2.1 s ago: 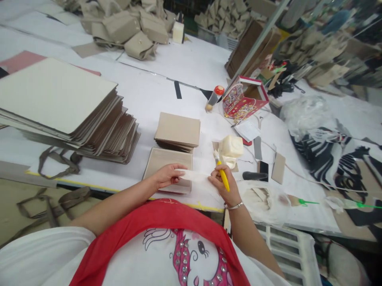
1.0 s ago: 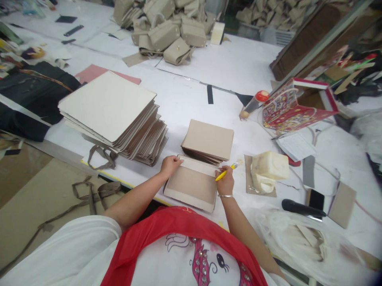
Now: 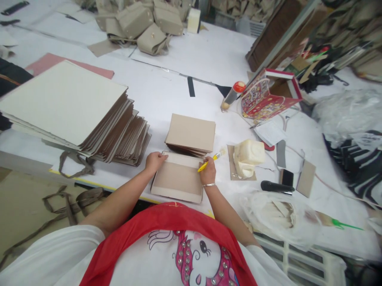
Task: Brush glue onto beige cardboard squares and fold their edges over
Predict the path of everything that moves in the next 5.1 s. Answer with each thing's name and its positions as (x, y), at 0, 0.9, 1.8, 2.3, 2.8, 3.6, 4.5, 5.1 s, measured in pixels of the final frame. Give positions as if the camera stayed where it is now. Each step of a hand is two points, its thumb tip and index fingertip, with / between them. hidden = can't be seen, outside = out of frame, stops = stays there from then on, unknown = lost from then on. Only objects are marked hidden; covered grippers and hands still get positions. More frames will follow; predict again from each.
yellow glue brush: (208, 162) (198, 176) (244, 200) (240, 196) (191, 181) (226, 180) (210, 164) (212, 200)
cream square panel: (64, 100) (64, 100) (64, 100) (64, 100) (137, 160) (180, 180) stops
left hand: (167, 156)/(163, 161) (169, 171)/(173, 168) (168, 203)/(174, 184) (94, 150)/(64, 127) (155, 208)/(165, 201) (178, 204)/(183, 193) (180, 202)/(186, 192) (181, 202)/(187, 192)
right hand: (202, 163)/(204, 158) (198, 176)/(194, 172) (239, 205)/(239, 196) (227, 192)/(232, 182) (180, 184)/(186, 177) (220, 176)/(220, 168) (204, 159)/(203, 162) (204, 199)/(202, 197)

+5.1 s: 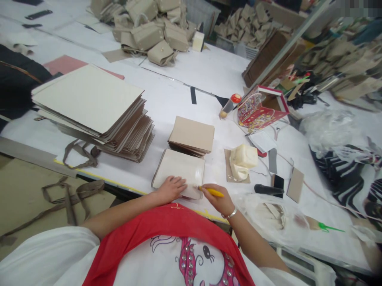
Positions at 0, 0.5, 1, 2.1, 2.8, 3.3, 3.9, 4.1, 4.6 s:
yellow glue brush: (211, 191) (192, 157) (205, 130) (206, 121) (231, 132) (230, 163) (221, 141) (224, 136) (236, 166)
beige cardboard rectangle: (192, 133) (192, 133) (192, 133) (192, 133) (192, 133) (192, 133) (195, 133) (196, 130) (196, 157)
left hand: (181, 196)/(187, 187) (182, 197)/(187, 186) (197, 161)/(202, 149) (188, 137)/(192, 137) (180, 146)/(184, 136) (180, 144)/(183, 137) (179, 142)/(181, 139) (180, 135)/(181, 125) (171, 151)/(169, 153)
right hand: (204, 190)/(202, 189) (187, 153)/(187, 156) (201, 129)/(198, 129) (201, 116)/(199, 123) (228, 129)/(225, 131) (226, 158)/(223, 160) (217, 148)/(216, 139) (218, 138)/(217, 135) (223, 165)/(229, 161)

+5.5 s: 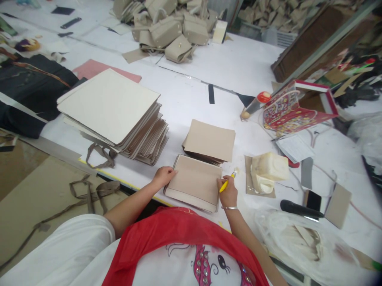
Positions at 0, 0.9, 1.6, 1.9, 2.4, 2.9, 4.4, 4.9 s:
yellow glue brush: (227, 183) (224, 179) (229, 178) (241, 186) (228, 202) (227, 206) hidden hidden
beige cardboard rectangle: (195, 180) (193, 179) (196, 179) (195, 179) (200, 186) stops
left hand: (177, 171)/(174, 176) (179, 172)/(173, 177) (177, 173)/(171, 175) (178, 174)/(169, 173) (189, 195)/(193, 183) (179, 192)/(183, 182) (159, 192)/(162, 179) unknown
right hand: (219, 180)/(223, 178) (219, 180)/(222, 176) (217, 179)/(224, 176) (232, 186)/(238, 182) (221, 203)/(222, 199) (224, 207)/(226, 200) unknown

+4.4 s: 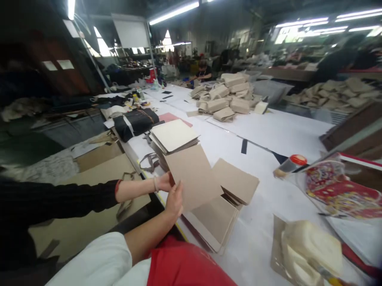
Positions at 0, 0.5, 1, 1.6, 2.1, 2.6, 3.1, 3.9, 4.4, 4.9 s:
yellow glue brush: hidden hidden (336, 285) (306, 261) (289, 251) stops
beige cardboard rectangle: (214, 218) (214, 218) (214, 218) (214, 218) (214, 218) (206, 205) (206, 207) (197, 197) (111, 181) (121, 170)
stack of glued cardboard panels: (210, 226) (210, 226) (210, 226) (210, 226) (210, 226) (205, 212) (204, 213) (197, 201) (111, 186) (118, 173)

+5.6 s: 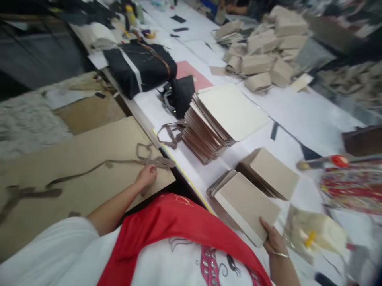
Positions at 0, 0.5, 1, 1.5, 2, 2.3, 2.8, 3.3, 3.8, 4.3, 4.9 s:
beige cardboard rectangle: (249, 203) (238, 198) hidden hidden hidden hidden hidden hidden hidden hidden hidden
stack of glued cardboard panels: (247, 207) (225, 184) stops
brown fabric strap: (153, 161) (143, 169) (102, 166) (57, 133) (95, 144) (104, 154) (121, 142) (136, 153) (145, 154) (139, 163) (139, 167)
left hand: (156, 172)/(154, 169) (127, 171)/(129, 172) (39, 174)/(44, 161) outside outside (15, 197)/(23, 197) (105, 159)/(115, 155) (117, 153)/(127, 161) (119, 150)/(126, 158) (110, 156)/(116, 165) (115, 156)/(115, 166)
right hand: (255, 218)/(250, 217) (242, 193)/(239, 187) (129, 180)/(120, 158) unknown

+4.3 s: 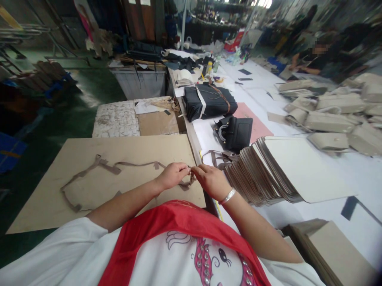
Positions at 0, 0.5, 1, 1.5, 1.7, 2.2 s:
brown fabric strap: (189, 178) (190, 180) (187, 182) (184, 180) (184, 183) (191, 170)
left hand: (191, 169)/(189, 176) (194, 170)/(189, 177) (196, 175)/(189, 181) (188, 175)/(186, 180) (187, 179)/(185, 182) (171, 178)/(171, 182)
right hand: (195, 174)/(192, 172) (194, 176)/(196, 176) (196, 176)/(196, 178) (189, 177)/(192, 181) (187, 178)/(192, 187) (228, 160)/(225, 168)

